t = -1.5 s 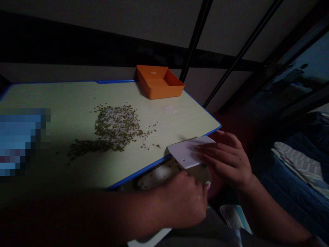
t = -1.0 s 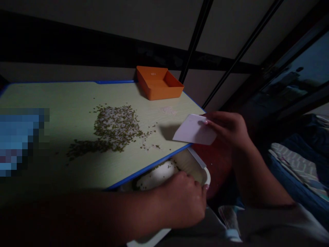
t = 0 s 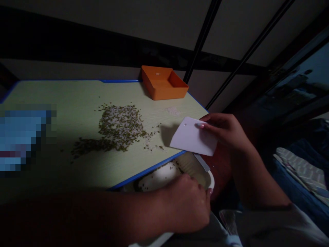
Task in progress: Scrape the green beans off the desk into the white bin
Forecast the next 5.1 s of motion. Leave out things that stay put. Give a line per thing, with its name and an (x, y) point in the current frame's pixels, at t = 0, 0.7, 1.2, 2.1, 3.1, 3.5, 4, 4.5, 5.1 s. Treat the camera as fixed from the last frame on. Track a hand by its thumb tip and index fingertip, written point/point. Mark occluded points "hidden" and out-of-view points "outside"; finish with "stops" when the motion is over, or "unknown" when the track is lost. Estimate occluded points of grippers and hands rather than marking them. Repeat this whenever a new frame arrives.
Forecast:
white plastic scraper: (194, 137) (187, 140) (187, 139) (187, 142) (184, 149) (189, 148) (185, 147) stops
right hand: (198, 126)/(197, 126) (185, 126)/(186, 129) (186, 125)/(187, 128) (186, 129)/(187, 131) (185, 135)/(185, 137) (191, 134)/(190, 135) (187, 133)/(187, 135) (188, 128)/(188, 130) (186, 131)/(187, 134)

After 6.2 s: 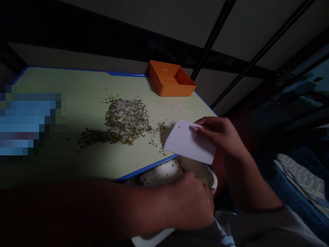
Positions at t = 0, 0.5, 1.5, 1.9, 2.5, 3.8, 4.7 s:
white plastic scraper: (190, 141) (190, 141) (188, 142) (189, 143) (190, 146) (193, 141) (202, 130)
right hand: (192, 129)/(192, 131) (192, 130)/(193, 132) (190, 129)/(190, 132) (191, 130)/(190, 133) (192, 132)/(192, 135) (198, 128)/(199, 129) (214, 127)/(216, 126)

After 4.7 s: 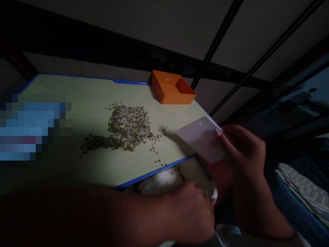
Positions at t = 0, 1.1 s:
white plastic scraper: (203, 139) (184, 120)
white plastic bin: (170, 196) (174, 183)
left hand: (211, 219)/(210, 205) (203, 201)/(205, 199)
right hand: (215, 136)/(216, 135) (191, 127)/(188, 123)

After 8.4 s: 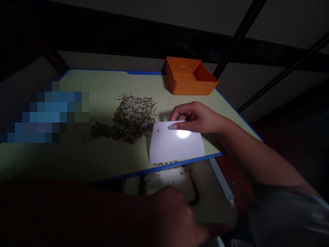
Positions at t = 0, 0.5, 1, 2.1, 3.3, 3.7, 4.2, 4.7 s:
white plastic scraper: (177, 143) (179, 144) (188, 111) (188, 118) (198, 121) (196, 123) (198, 119) (195, 121)
right hand: (171, 131)/(173, 127) (173, 132)/(173, 128) (191, 99)/(193, 97) (186, 105)/(188, 105) (196, 108)/(199, 107) (194, 111)/(197, 109) (198, 106)/(201, 105) (194, 110)/(198, 107)

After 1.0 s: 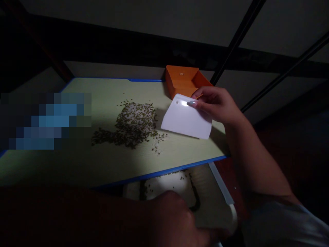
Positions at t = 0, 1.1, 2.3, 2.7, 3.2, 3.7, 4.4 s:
white plastic scraper: (187, 117) (187, 124) (197, 126) (195, 128) (197, 124) (194, 126) (199, 113)
white plastic bin: (176, 200) (176, 198) (175, 198) (175, 198) (175, 198) (175, 196) (175, 193)
right hand: (190, 106)/(192, 104) (186, 111)/(187, 111) (195, 114)/(197, 113) (193, 117)/(196, 115) (197, 112)/(200, 111) (193, 116)/(197, 113) (202, 102)/(204, 102)

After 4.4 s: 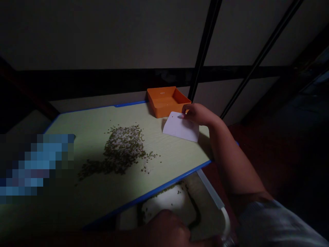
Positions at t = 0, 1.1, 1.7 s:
white plastic scraper: (181, 127) (165, 128) (169, 127)
left hand: outside/(214, 242) outside/(193, 233) unknown
right hand: (182, 117)/(183, 117) (166, 118)/(165, 120) (171, 121)/(171, 122)

